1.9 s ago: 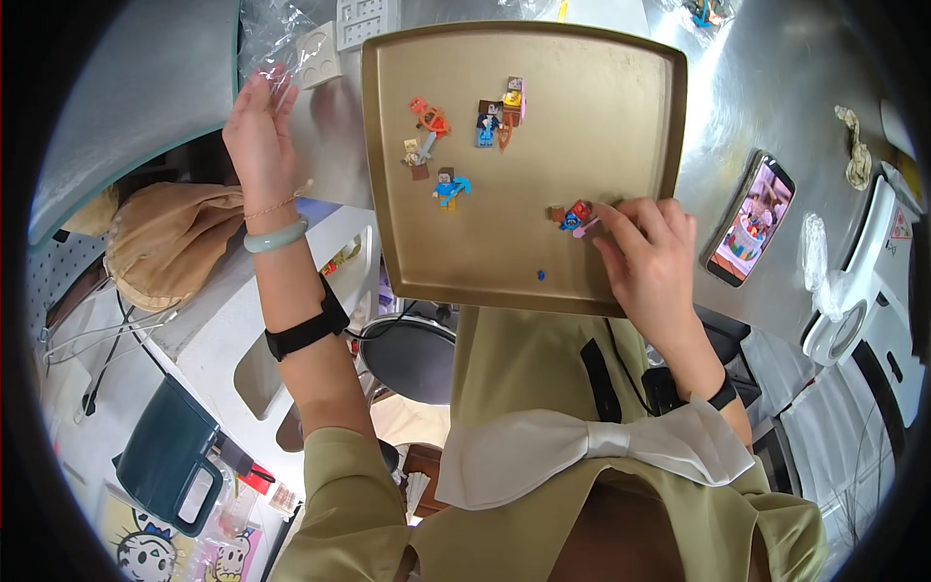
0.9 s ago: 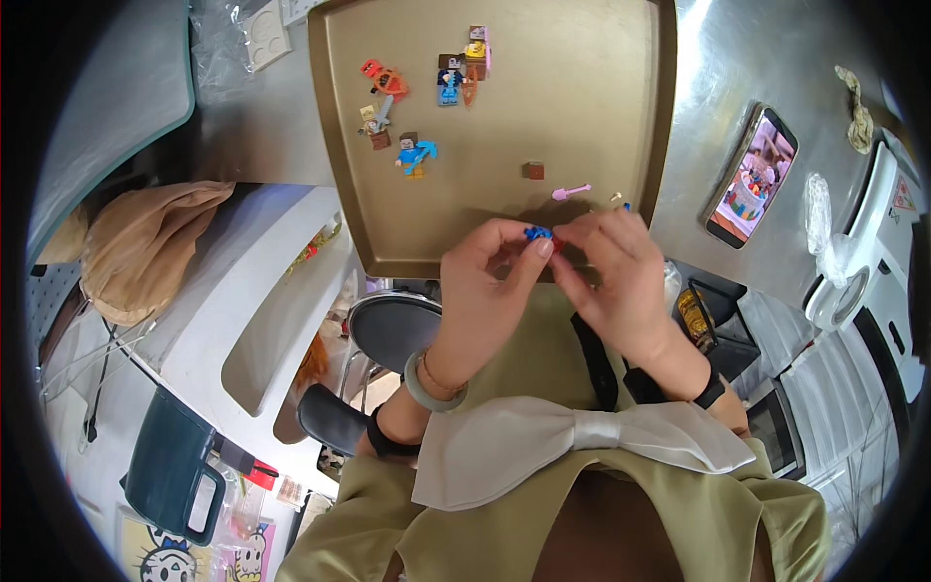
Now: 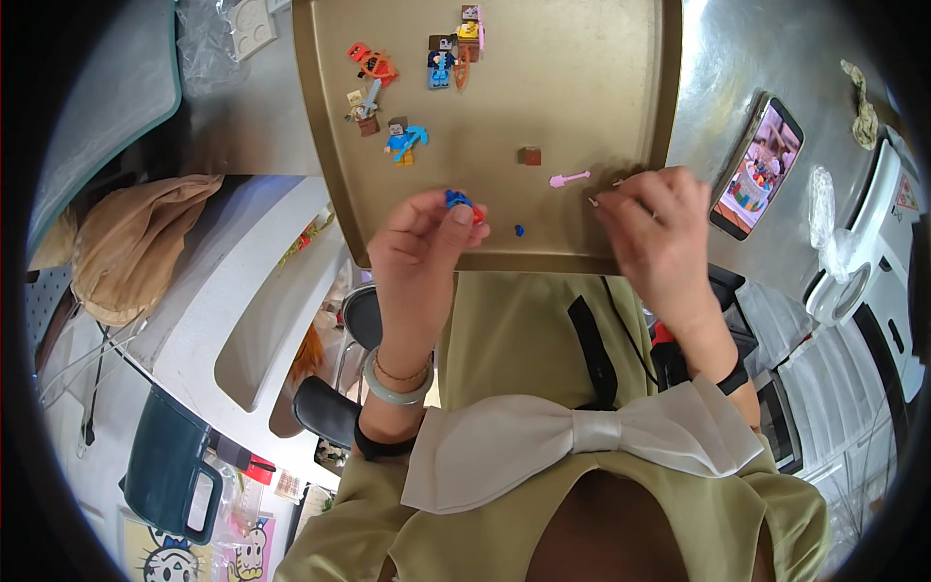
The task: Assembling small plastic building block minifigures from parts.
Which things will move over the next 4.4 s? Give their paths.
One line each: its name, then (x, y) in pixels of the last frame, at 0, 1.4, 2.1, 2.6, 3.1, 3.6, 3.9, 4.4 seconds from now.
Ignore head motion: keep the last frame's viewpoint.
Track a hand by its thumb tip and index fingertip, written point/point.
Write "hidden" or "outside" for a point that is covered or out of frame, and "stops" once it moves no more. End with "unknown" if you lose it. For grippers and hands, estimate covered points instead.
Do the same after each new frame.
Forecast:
blue and red minifigure body: (464, 207) (518, 244) (534, 272) (549, 307) (548, 296) (548, 296) (545, 281) (542, 269)
small blue minifigure arm: (519, 230) (536, 247) (543, 264) (560, 302) (557, 287) hidden hidden hidden
left hand: (466, 208)/(468, 198) (536, 270)/(521, 222) (527, 277)/(534, 242) (544, 306)/(555, 286) (560, 330)/(549, 274) (562, 334)/(549, 277) (551, 310)/(552, 265) (553, 294)/(545, 254)
right hand: (620, 217)/(617, 203) (547, 258)/(547, 244) (558, 255)/(554, 253) (570, 288)/(564, 285) (562, 291)/(562, 289) (585, 308)/(579, 273) (583, 302)/(580, 260) (577, 288)/(571, 256)

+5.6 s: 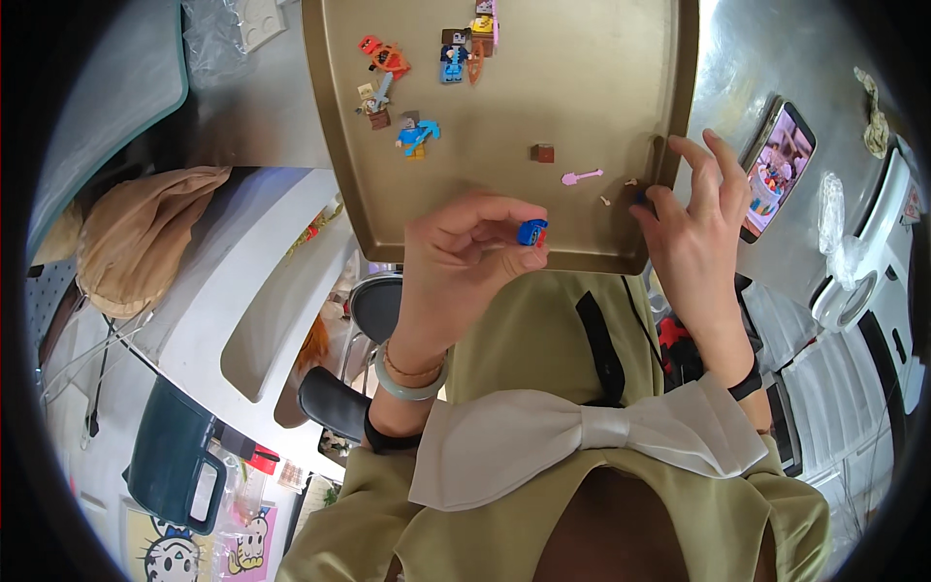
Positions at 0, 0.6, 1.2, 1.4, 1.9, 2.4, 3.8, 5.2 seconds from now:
blue and red minifigure body: (532, 233) (548, 220) (570, 219) (573, 218) (575, 213) (578, 228) (560, 238) (547, 217)
small blue minifigure arm: (640, 199) (624, 220) (602, 228) (606, 225) (593, 225) (588, 228) hidden hidden
brown cube minifigure head: (543, 153) (543, 153) (543, 153) (543, 153) (543, 153) (543, 153) (543, 153) (585, 186)
left hand: (542, 257)/(534, 214) (559, 245)/(549, 198) (583, 246)/(571, 195) (587, 247)/(570, 191) (587, 242)/(572, 184) (579, 252)/(577, 201) (551, 248)/(558, 220) (540, 229)/(533, 195)
right hand: (658, 208)/(667, 203) (628, 234)/(631, 221) (613, 239)/(615, 220) (614, 232)/(615, 219) (607, 228)/(605, 214) (599, 234)/(606, 215) (571, 254)/(572, 243) (594, 186)/(578, 155)

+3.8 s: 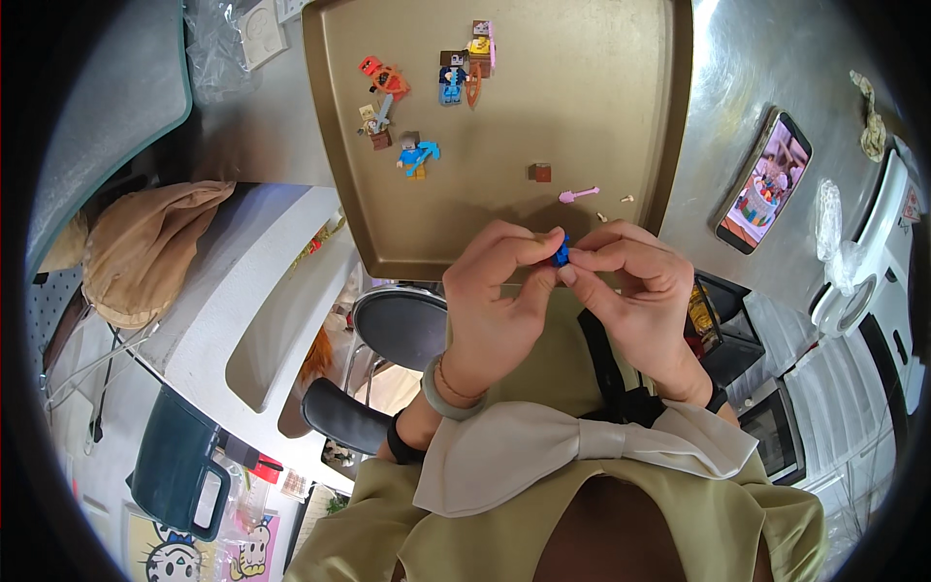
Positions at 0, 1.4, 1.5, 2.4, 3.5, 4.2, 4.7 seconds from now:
blue and red minifigure body: (560, 255) (547, 235) (558, 241) (559, 252) (561, 255) (575, 272) (567, 274)
brown cube minifigure head: (541, 173) (583, 205) (581, 205) (582, 228) (592, 241) (596, 260) (585, 263)
left hand: (551, 263)/(558, 237) (540, 246)/(533, 213) (549, 256)/(542, 224) (555, 265)/(555, 241) (554, 267)/(554, 239) (567, 285)/(571, 258) (564, 283)/(560, 270)
right hand: (570, 270)/(572, 260) (592, 205)/(577, 174) (588, 213)/(576, 180) (595, 235)/(579, 213) (600, 244)/(589, 217) (617, 252)/(601, 240) (615, 252)/(589, 245)

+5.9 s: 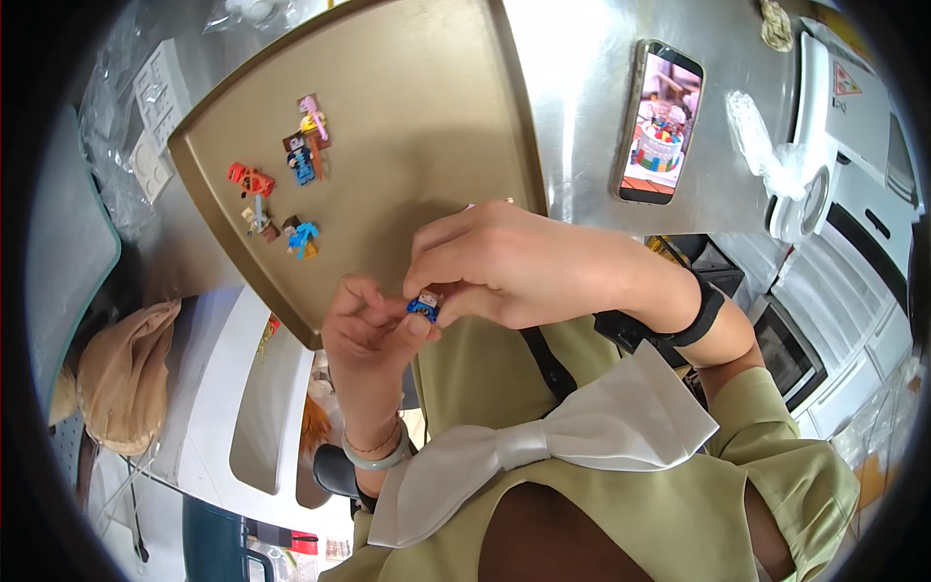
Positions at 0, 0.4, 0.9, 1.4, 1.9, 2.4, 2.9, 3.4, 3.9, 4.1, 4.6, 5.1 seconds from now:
blue and red minifigure body: (422, 311) (416, 310) (438, 288) (407, 270) (416, 269) (421, 285) (413, 295) (416, 286) (421, 284) (427, 282) (431, 291) (441, 290)
brown cube minifigure head: (429, 298) (427, 295) (442, 270) (407, 248) (410, 246) (424, 257) (409, 271) (409, 264) (411, 260) (416, 258) (417, 272) (431, 271)
tiny beige minifigure hand piece: hidden hidden hidden (494, 208) (468, 241) (439, 279) (442, 279) (446, 279) (451, 273) (456, 271) (458, 280) (461, 283)
left hand: (427, 313)/(384, 300) (419, 315)/(377, 301) (437, 300)/(394, 292) (409, 279)/(380, 260) (423, 283)/(407, 246) (433, 294)/(398, 257) (427, 299)/(389, 262) (426, 294)/(390, 255) (424, 294)/(391, 255) (425, 295)/(395, 255) (420, 311)/(407, 258) (430, 306)/(419, 257)
right hand: (452, 312)/(429, 296) (451, 309)/(419, 287) (453, 265)/(441, 250) (524, 168)/(522, 149) (532, 204)/(522, 198) (465, 277)/(462, 268) (450, 302)/(441, 287) (454, 296)/(457, 276) (460, 282)/(463, 265) (466, 281)/(466, 264) (468, 285)/(462, 269) (478, 286)/(472, 265)

